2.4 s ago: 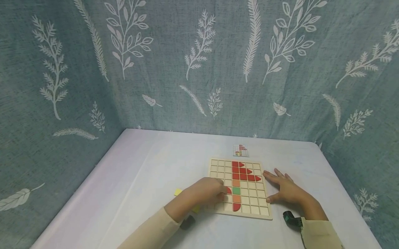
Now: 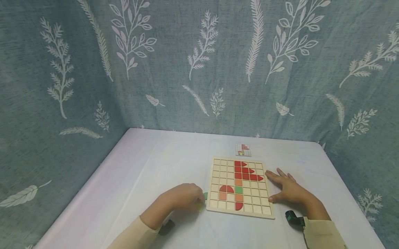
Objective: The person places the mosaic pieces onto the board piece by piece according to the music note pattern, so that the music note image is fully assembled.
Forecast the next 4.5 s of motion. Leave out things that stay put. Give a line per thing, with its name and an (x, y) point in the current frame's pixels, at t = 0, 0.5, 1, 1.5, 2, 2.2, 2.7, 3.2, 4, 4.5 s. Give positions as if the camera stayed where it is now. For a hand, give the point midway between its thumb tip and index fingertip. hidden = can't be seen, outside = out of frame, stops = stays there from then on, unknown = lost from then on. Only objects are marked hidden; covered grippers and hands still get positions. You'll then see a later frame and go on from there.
yellow square mosaic tile: (205, 201) (209, 198) (223, 197) (231, 196) stops
left hand: (194, 207) (204, 199) (219, 197) (227, 197) (227, 197) (228, 198) (225, 198) (224, 198) (202, 191) (188, 189)

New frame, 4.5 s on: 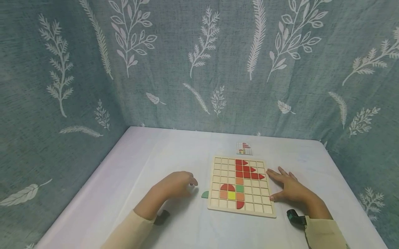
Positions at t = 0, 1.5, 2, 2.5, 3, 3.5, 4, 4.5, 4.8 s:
yellow square mosaic tile: hidden hidden (211, 193) (232, 200) (232, 201) stops
left hand: (189, 188) (189, 186) (207, 193) (225, 201) (229, 204) (228, 205) (226, 204) (223, 203) (221, 202)

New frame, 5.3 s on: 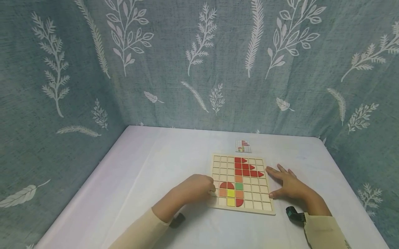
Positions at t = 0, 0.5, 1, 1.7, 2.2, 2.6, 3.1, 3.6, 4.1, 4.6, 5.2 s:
green quarter-circle mosaic tile: hidden (205, 193) (201, 189) (198, 185) (197, 187) (197, 187) (204, 190) (214, 195) (221, 199) (223, 201) (223, 202)
left hand: (206, 195) (199, 194) (195, 191) (194, 182) (190, 188) (192, 190) (199, 194) (210, 199) (215, 200) stops

